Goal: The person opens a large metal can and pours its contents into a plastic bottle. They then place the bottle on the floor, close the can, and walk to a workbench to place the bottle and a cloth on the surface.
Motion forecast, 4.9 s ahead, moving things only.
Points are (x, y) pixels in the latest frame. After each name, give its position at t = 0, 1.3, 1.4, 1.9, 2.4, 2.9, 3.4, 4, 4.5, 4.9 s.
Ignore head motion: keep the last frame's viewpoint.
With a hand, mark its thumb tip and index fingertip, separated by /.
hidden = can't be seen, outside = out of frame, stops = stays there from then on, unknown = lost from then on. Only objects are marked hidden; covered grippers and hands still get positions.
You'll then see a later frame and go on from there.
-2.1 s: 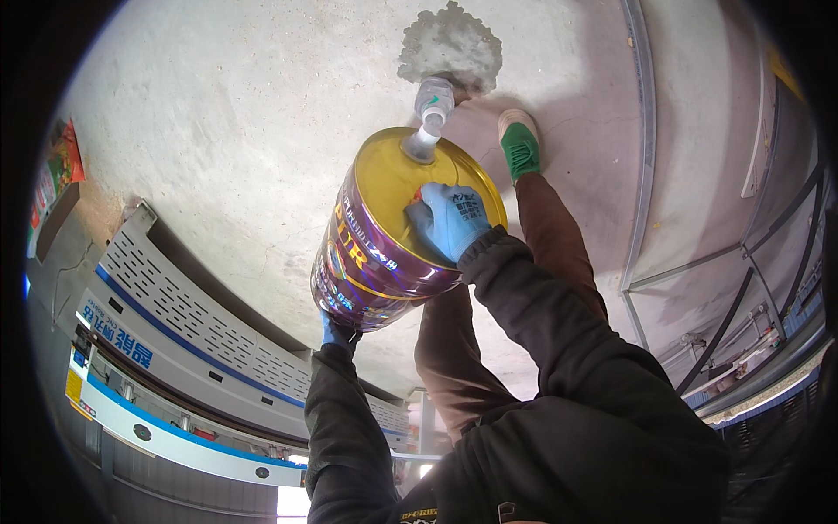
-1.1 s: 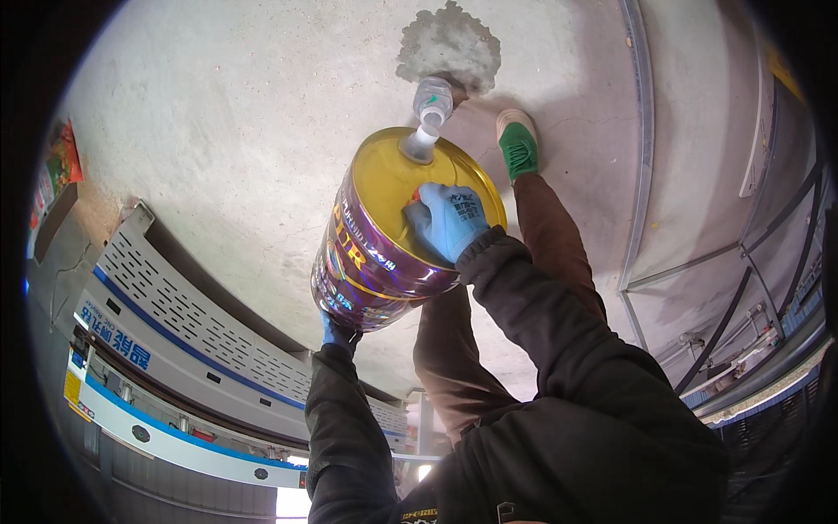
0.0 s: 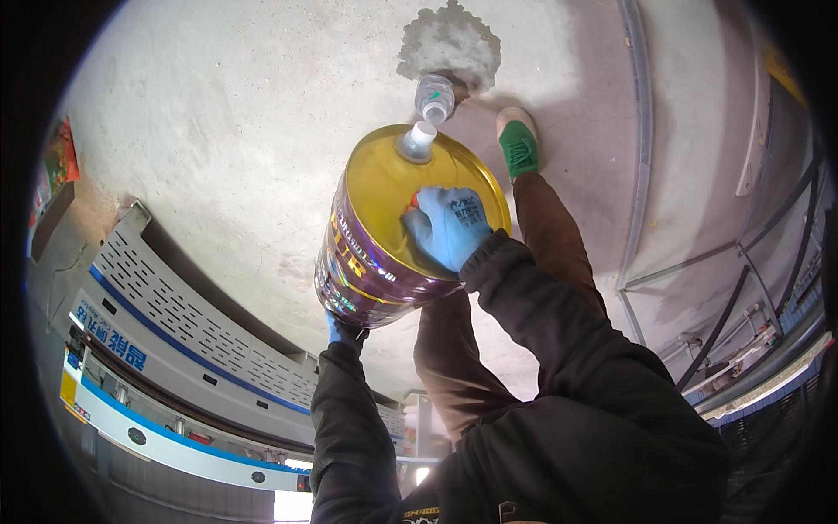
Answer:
large purple metal can with gold top: (403, 225) (582, 234) (585, 214) (598, 131) (601, 127) (625, 125) stops
red can cap: hidden hidden hidden hidden hidden hidden (829, 297) (687, 173) (659, 139) (660, 137)
left hand: (325, 307)/(349, 301) (404, 317)/(429, 311) (397, 338)/(421, 330) (394, 357)/(411, 347) (395, 362)/(412, 353) (397, 354)/(422, 347) (411, 332)/(438, 334) (429, 326)/(429, 314) (419, 335)/(424, 323) (416, 328)/(422, 317)
right hand: (410, 213)/(423, 210) (590, 351)/(600, 337) (598, 309)/(606, 298) (633, 177)/(635, 171) (645, 178)/(638, 170) (682, 196)/(675, 183) unknown

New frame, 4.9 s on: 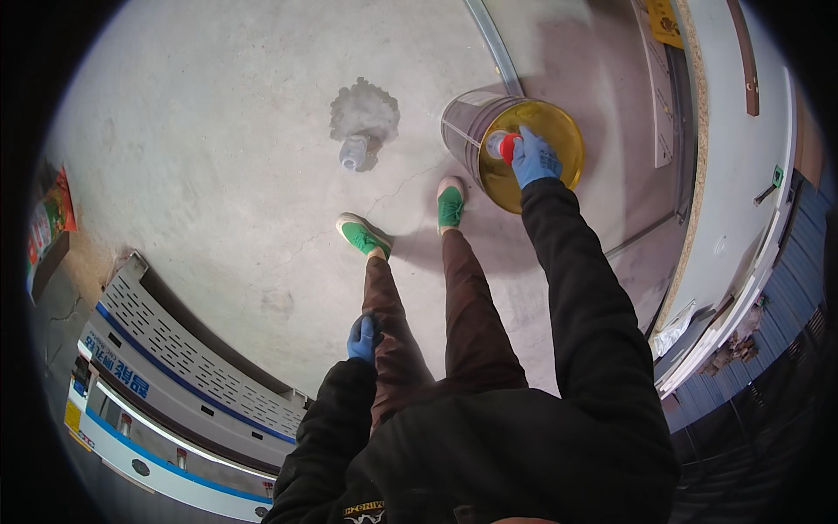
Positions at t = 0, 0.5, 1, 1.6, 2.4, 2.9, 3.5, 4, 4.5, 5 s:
small white bottle cap: (720, 244) (720, 244) (720, 244) (720, 244) (720, 244) (720, 244) (720, 244) (716, 229) (379, 199) hidden
left hand: (365, 318)/(371, 313) (360, 315)/(368, 309) (351, 295)/(353, 289) (354, 187)/(336, 166) (359, 255)/(338, 237) (374, 298)/(353, 282) (371, 296)/(350, 275) (380, 297)/(362, 279) (376, 256)/(367, 244) (363, 223)/(371, 218)
right hand: (515, 141)/(520, 128) (494, 164)/(508, 134) (502, 163)/(505, 132) (497, 164)/(510, 130) (494, 167)/(516, 140) (492, 163)/(511, 141) (718, 244)/(734, 245) (709, 236)/(713, 218) (378, 201)/(371, 188) (376, 231)/(369, 225)

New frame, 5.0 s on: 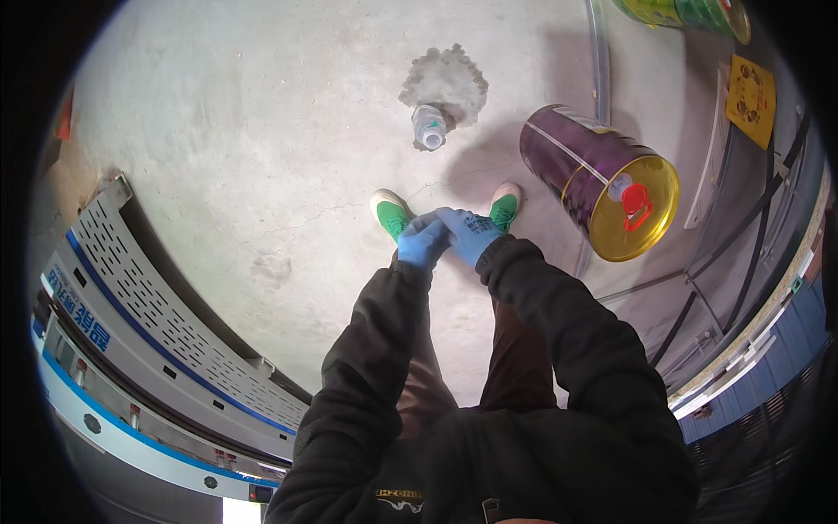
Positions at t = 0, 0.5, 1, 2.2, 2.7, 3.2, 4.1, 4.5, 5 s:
clear plastic bottle: (429, 126) (429, 126) (429, 125) (431, 124) (432, 124) (432, 124) (433, 134) (545, 260) (711, 431)
left hand: (442, 219)/(449, 215) (430, 222)/(432, 218) (407, 309)/(398, 294) (396, 302)/(390, 291) (396, 301)/(390, 290) (394, 301)/(388, 291) (390, 300)/(384, 288) (423, 310)/(403, 282) (683, 458)/(736, 444)
right hand: (452, 232)/(443, 221) (444, 218)/(445, 194) (439, 152)/(445, 129) (435, 147)/(455, 132) (431, 144)/(454, 139) (431, 142)/(450, 136) (439, 155)/(454, 144) (560, 337)/(595, 306) (713, 468)/(718, 453)

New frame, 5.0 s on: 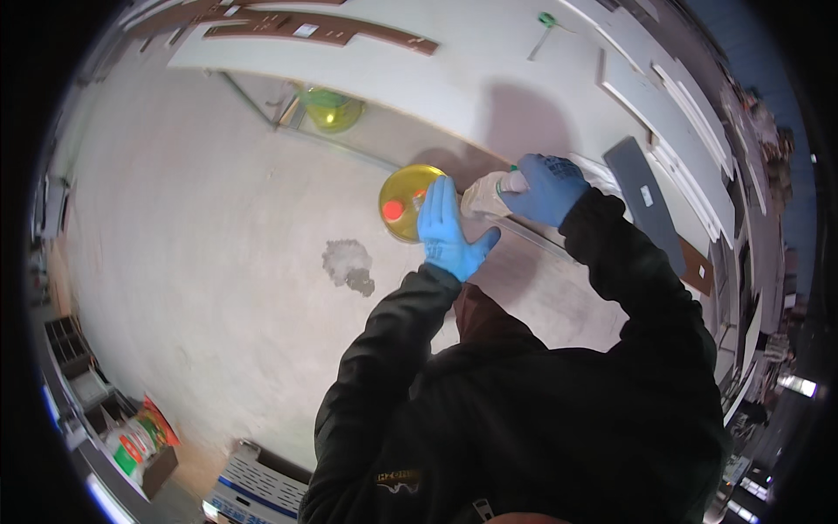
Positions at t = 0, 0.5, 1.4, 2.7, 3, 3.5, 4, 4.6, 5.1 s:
clear plastic bottle: (490, 194) (566, 138) (555, 124) (562, 123) stops
small white bottle cap: hidden (576, 122) (559, 114) hidden hidden (575, 106) stops
left hand: (492, 230)/(450, 182) (573, 162)/(553, 116) (563, 142)/(548, 99) (565, 136)/(555, 97) stops
right hand: (507, 193)/(524, 179) (574, 127)/(581, 126) (578, 178)/(585, 180) (563, 108)/(583, 103) (569, 112)/(570, 90) (582, 117)/(565, 85) (574, 123)/(579, 102) (577, 117)/(577, 101) (584, 116)/(574, 96)

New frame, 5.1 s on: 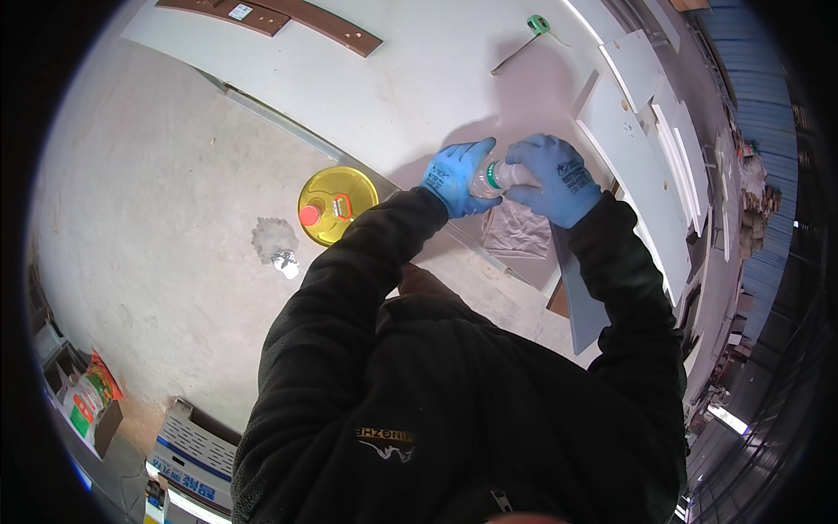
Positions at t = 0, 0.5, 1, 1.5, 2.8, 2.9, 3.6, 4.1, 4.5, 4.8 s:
left hand: (497, 196)/(493, 142) (496, 198)/(490, 141) (497, 198)/(491, 141) (497, 199)/(492, 142) (498, 198)/(492, 141) (499, 199)/(493, 143) (498, 206)/(495, 149) (461, 207)/(439, 153) (318, 213)/(293, 228) (320, 210)/(307, 213)
right hand: (513, 189)/(510, 158) (505, 191)/(519, 168) (517, 185)/(515, 159) (509, 189)/(514, 162) (512, 190)/(514, 163) (513, 185)/(517, 162) (510, 174)/(519, 163) (501, 211)/(527, 197) (509, 211)/(531, 194) (511, 212)/(531, 197)

